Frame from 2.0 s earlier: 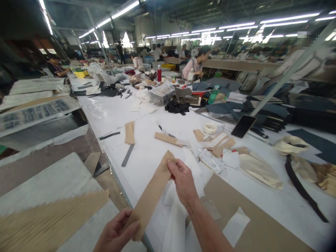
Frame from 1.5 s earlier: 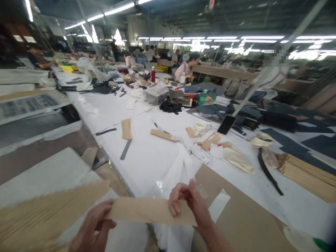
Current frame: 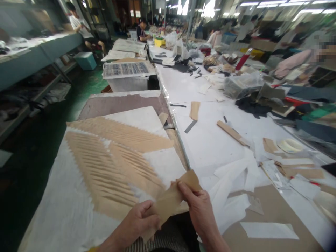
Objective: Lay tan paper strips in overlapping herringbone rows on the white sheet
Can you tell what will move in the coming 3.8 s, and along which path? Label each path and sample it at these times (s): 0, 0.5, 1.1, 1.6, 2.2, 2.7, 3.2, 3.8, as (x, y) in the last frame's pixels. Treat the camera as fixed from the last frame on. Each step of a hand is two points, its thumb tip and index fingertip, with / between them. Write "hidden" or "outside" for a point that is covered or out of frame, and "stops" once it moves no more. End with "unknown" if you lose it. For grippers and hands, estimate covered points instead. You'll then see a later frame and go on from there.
tan paper strip: (171, 200) (148, 213) (150, 189) stops
left hand: (159, 219)/(159, 216) (130, 201)/(129, 208) (132, 179)/(130, 185) stops
right hand: (181, 186)/(177, 184) (171, 216)/(169, 221) (167, 195)/(168, 200) (167, 197)/(168, 203) (166, 198)/(168, 204) (167, 199)/(168, 204) (168, 199)/(169, 204) (168, 198)/(172, 201)

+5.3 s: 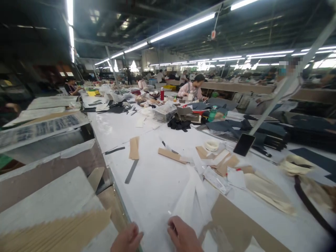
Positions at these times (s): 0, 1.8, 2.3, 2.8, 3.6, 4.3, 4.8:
tan paper strip: (134, 148) hidden (128, 144) (130, 141) (131, 145) (79, 143) (98, 187)
right hand: (173, 229)/(170, 228) (159, 181)/(160, 176) (159, 180)/(160, 175) (161, 178)/(159, 173) (133, 157)/(134, 152) (135, 155)/(137, 147) unknown

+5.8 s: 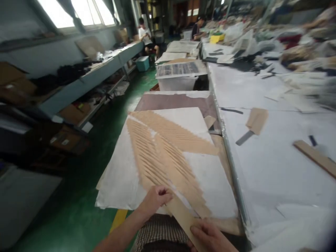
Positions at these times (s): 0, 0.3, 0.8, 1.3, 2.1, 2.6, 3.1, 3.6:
tan paper strip: (184, 217) (160, 208) (159, 199) (157, 198) (158, 200) (159, 201) (163, 205) (161, 203)
left hand: (171, 197)/(171, 200) (142, 196)/(145, 198) (143, 183)/(141, 188) (142, 182)/(141, 187) (142, 184)/(140, 189) (145, 189)/(148, 187) (154, 203)/(152, 189) (146, 193)/(148, 187)
right hand: (191, 224)/(190, 234) (176, 218)/(179, 228) (172, 211)/(173, 220) (172, 211)/(173, 222) (172, 215)/(173, 225) (172, 214)/(173, 226) (175, 215)/(175, 215) (178, 223)/(178, 218)

